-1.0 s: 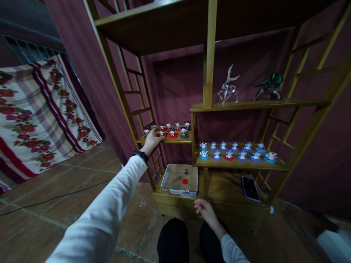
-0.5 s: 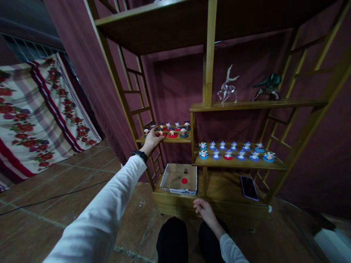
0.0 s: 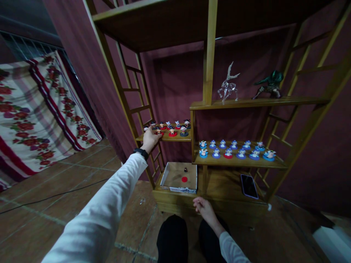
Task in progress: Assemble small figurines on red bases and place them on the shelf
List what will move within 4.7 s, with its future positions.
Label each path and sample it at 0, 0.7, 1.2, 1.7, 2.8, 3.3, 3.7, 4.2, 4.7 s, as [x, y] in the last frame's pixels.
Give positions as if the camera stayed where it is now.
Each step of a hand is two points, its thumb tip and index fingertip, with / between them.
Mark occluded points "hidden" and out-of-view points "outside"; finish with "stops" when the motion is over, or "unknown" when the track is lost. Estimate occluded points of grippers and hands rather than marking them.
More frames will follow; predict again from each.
left hand: [162, 135]/[155, 128] [160, 135]/[150, 128] [159, 135]/[150, 127] [147, 136]/[139, 129] [150, 135]/[141, 129] [159, 134]/[152, 128] unknown

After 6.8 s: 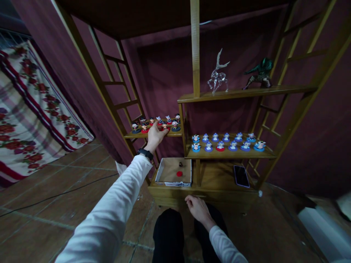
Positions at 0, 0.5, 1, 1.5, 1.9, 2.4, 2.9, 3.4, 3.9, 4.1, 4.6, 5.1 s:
left hand: [168, 130]/[159, 121] [156, 131]/[151, 123] [146, 134]/[139, 126] [150, 132]/[140, 125] [150, 132]/[140, 126] [142, 140]/[137, 132] [169, 173]/[171, 170] [181, 166]/[180, 164] [182, 165]/[181, 165] [180, 166]/[178, 167] [181, 171]/[178, 169] [175, 172]/[175, 170]
right hand: [190, 203]/[186, 201] [190, 202]/[185, 202] [189, 202]/[184, 202] [189, 202]/[184, 202] [189, 202]/[184, 202] [189, 203]/[185, 202] [189, 200]/[186, 200] [191, 201]/[186, 197] [191, 200]/[187, 199] [190, 195]/[185, 195] [183, 170]/[182, 168] [183, 170]/[185, 169]

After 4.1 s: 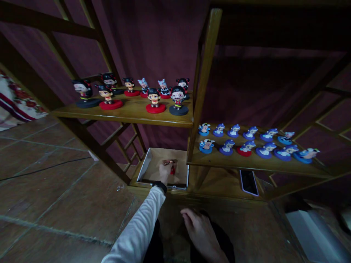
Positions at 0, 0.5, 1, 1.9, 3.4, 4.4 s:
small black-haired figurine: [173, 162] [173, 171] [180, 171] [178, 171] [176, 218] [177, 216]
round red base: [173, 172] [173, 172] [173, 172] [170, 168] [169, 214] [171, 214]
left hand: [173, 162]/[170, 162] [175, 173]/[171, 170] [165, 170]/[166, 166] [171, 169]/[172, 168] [171, 218]/[172, 211] [174, 218]/[174, 215]
right hand: [187, 217]/[180, 215] [177, 172]/[177, 167] [178, 172]/[180, 169] [178, 171]/[179, 169] [176, 217]/[176, 205] [176, 216]/[176, 206]

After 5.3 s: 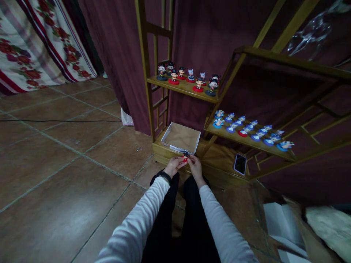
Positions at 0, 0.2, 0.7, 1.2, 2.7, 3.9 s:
small black-haired figurine: [186, 156] [186, 156] [188, 156] [188, 157] [187, 159] [189, 163]

